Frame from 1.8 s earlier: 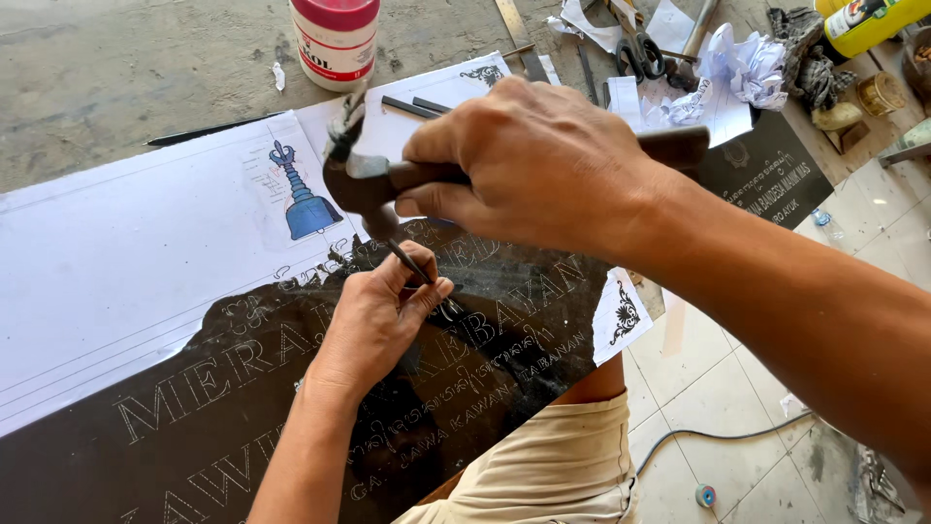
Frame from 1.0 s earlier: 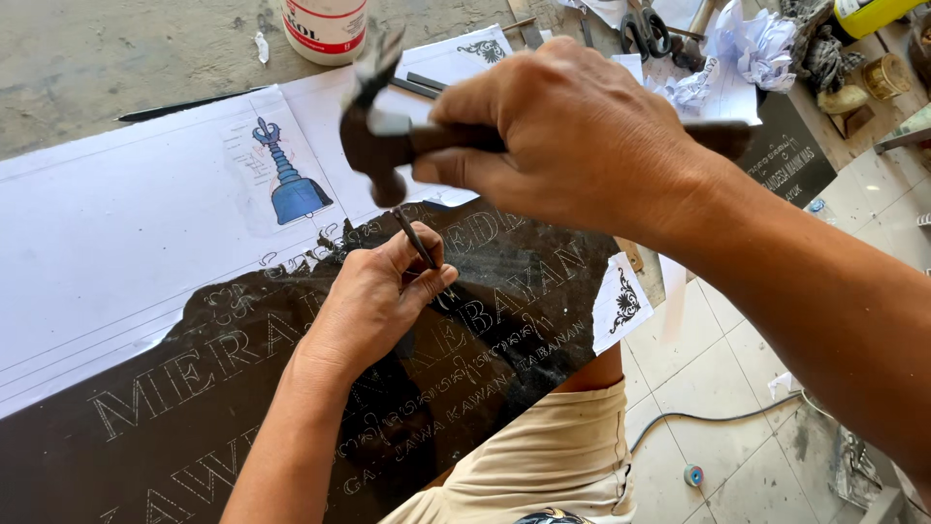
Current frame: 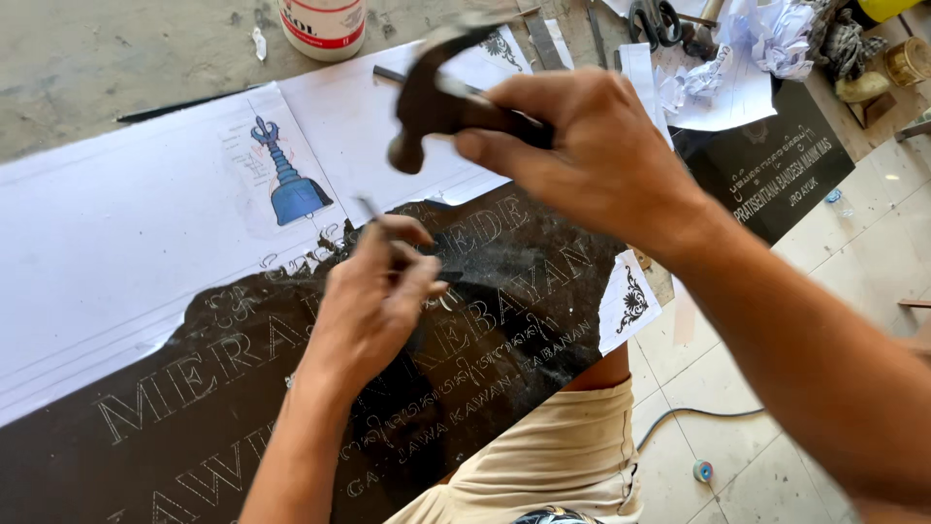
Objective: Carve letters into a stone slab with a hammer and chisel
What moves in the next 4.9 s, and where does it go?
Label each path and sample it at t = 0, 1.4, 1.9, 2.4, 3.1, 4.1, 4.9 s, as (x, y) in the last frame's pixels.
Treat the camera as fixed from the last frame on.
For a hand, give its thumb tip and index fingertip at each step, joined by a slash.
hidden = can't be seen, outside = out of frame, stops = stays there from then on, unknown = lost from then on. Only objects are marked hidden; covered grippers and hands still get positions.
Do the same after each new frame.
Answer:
claw hammer with dark handle: (487, 116) (530, 227) (481, 252) (481, 241) (554, 228) (726, 306) (534, 240)
thin dark metal chisel: (396, 242) hidden hidden hidden (339, 314) hidden (402, 243)
left hand: (422, 273)/(420, 258) (385, 335)/(382, 325) unknown
right hand: (465, 154)/(486, 151) (540, 252)/(538, 217) (523, 229)/(534, 238) (498, 237)/(537, 226) (532, 261)/(519, 209) (692, 310)/(696, 312) (500, 282)/(503, 262)

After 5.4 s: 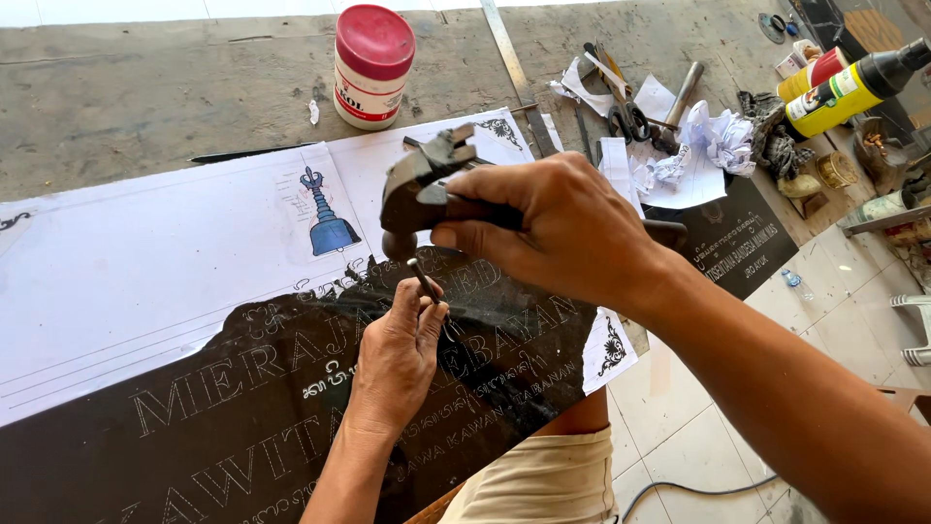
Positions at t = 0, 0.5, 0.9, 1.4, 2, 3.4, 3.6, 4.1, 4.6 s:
claw hammer with dark handle: (473, 208) (451, 188) (452, 195) (457, 206) (427, 242) (465, 171) (479, 150) (483, 139) (525, 210)
thin dark metal chisel: (429, 290) (427, 286) (422, 287) (411, 311) hidden (421, 274) (420, 271) (422, 273) (581, 417)
left hand: (443, 311)/(437, 292) (443, 309)/(436, 294) (432, 303)/(421, 285) (440, 304)/(425, 317) (419, 337)/(416, 337) (448, 286)/(434, 291) (447, 287)/(434, 295) (447, 287)/(432, 295) (565, 415)/(566, 381)
right hand: (439, 231)/(444, 219) (420, 210)/(441, 206) (431, 219)/(433, 200) (442, 225)/(438, 210) (444, 255)/(468, 253) (451, 194)/(471, 193) (466, 166)/(464, 171) (464, 158)/(473, 158) (509, 225)/(500, 228)

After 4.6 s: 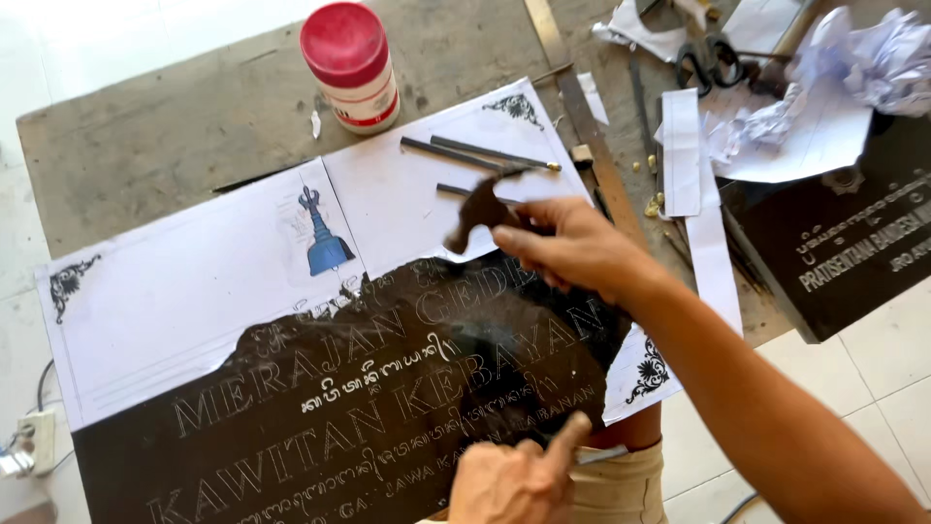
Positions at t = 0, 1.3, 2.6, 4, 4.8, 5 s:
claw hammer with dark handle: (521, 221) (458, 253) (403, 213) (429, 215) (453, 189) (459, 209)
thin dark metal chisel: (594, 456) (395, 322) (415, 303) (422, 302) (391, 306) (405, 312)
left hand: (572, 453)/(582, 410) (433, 321)/(415, 328) (446, 309)/(434, 318) (453, 316)/(436, 313) (427, 309)/(411, 308) (449, 325)/(426, 320)
right hand: (498, 242)/(495, 242) (429, 285)/(430, 254) (391, 241)/(414, 238) (413, 243)/(455, 237) (424, 211)/(439, 205) (433, 236)/(432, 208)

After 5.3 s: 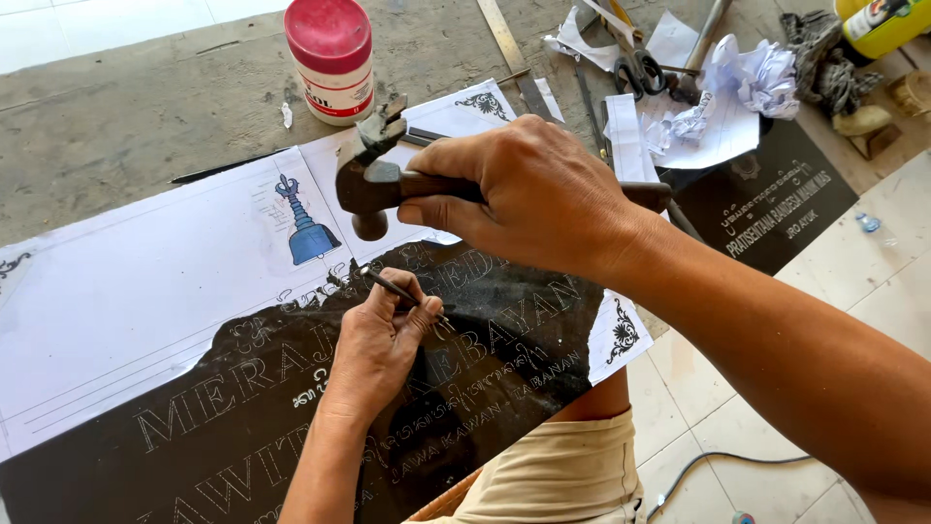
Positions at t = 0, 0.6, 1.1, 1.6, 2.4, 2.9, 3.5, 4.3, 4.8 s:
claw hammer with dark handle: (436, 185) (391, 201) (404, 196) (407, 188) (418, 188) (435, 149) (437, 176) (441, 164) (473, 250)
thin dark metal chisel: (399, 291) (410, 290) (414, 290) (418, 287) (399, 280) (406, 275) (413, 276) (415, 278) (392, 317)
right hand: (409, 207)/(409, 183) (377, 228)/(379, 210) (379, 220)/(392, 216) (382, 212)/(397, 202) (399, 212)/(412, 203) (415, 169)/(420, 165) (426, 205)/(452, 195) (427, 185)/(433, 174) (463, 272)/(454, 242)

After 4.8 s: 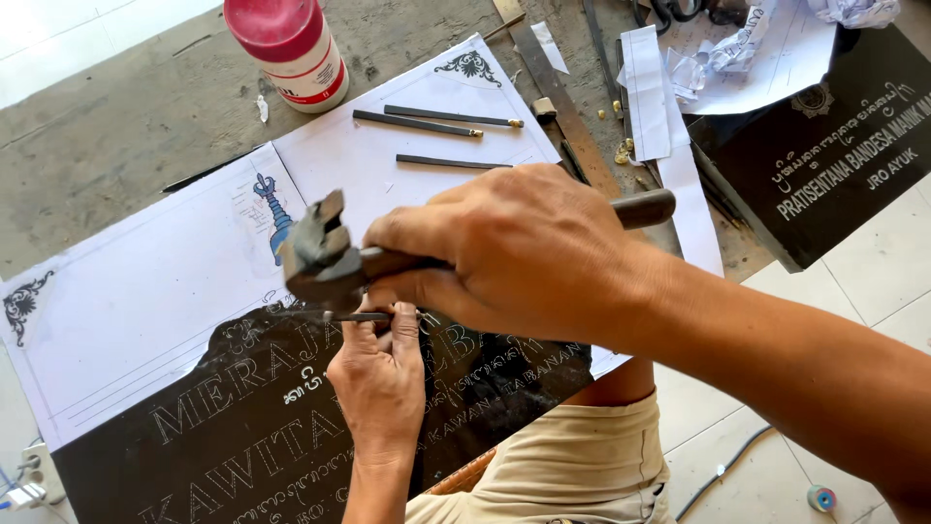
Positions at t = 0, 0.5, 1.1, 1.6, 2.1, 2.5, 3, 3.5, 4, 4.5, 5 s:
claw hammer with dark handle: (393, 262) (364, 262) (360, 289) (358, 290) (550, 260) (614, 294) (420, 300) (287, 310) (267, 295) (290, 217) (315, 171)
thin dark metal chisel: (367, 316) (366, 317) hidden hidden (547, 381) (146, 368) (328, 335) (346, 323) (366, 311) (387, 298) (376, 280)
left hand: (405, 309)/(389, 304) (404, 326)/(391, 308) (397, 324)/(384, 312) (399, 326)/(388, 313) (519, 398)/(524, 344) (213, 370)/(210, 349) (403, 325)/(359, 304) unknown
right hand: (375, 291)/(376, 253) (357, 284)/(368, 241) (375, 307)/(398, 267) (365, 306)/(398, 277) (525, 289)/(508, 258) (593, 307)/(593, 311) (376, 342)/(384, 305) (287, 330)/(345, 289) (292, 308)/(344, 270) (292, 238)/(337, 226) (316, 203)/(346, 193)

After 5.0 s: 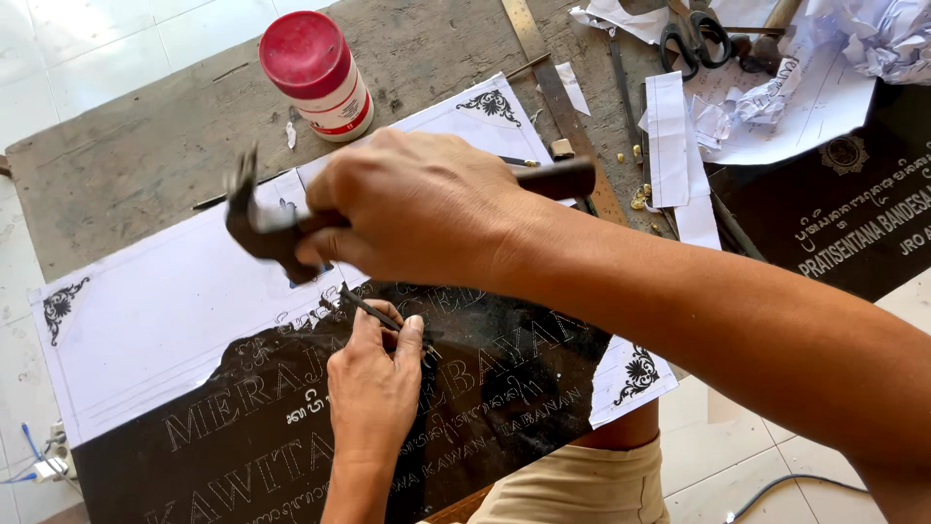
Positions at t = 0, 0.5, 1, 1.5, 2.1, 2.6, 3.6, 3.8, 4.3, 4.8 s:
claw hammer with dark handle: (320, 223) (346, 205) (374, 216) (396, 215) (303, 284) (317, 272) (361, 246) (377, 240) (371, 254) (384, 225)
thin dark metal chisel: (378, 314) (387, 303) (388, 302) (396, 309) (378, 330) (387, 323) (403, 313) (403, 307) (371, 318) (392, 302)
left hand: (414, 320)/(404, 328) (420, 318)/(408, 322) (424, 320)/(409, 327) (417, 318)/(401, 324) (421, 341)/(402, 344) (424, 339)/(405, 344) (433, 341)/(417, 340) (433, 341)/(416, 338) (406, 325)/(395, 335) (419, 319)/(407, 320)
right hand: (318, 254)/(349, 243) (335, 247)/(370, 237) (344, 243)/(376, 229) (372, 242)/(395, 235) (270, 320)/(292, 277) (296, 306)/(330, 287) (332, 272)/(367, 269) (345, 264)/(385, 267) (350, 290)/(375, 263) (358, 253)/(390, 239)

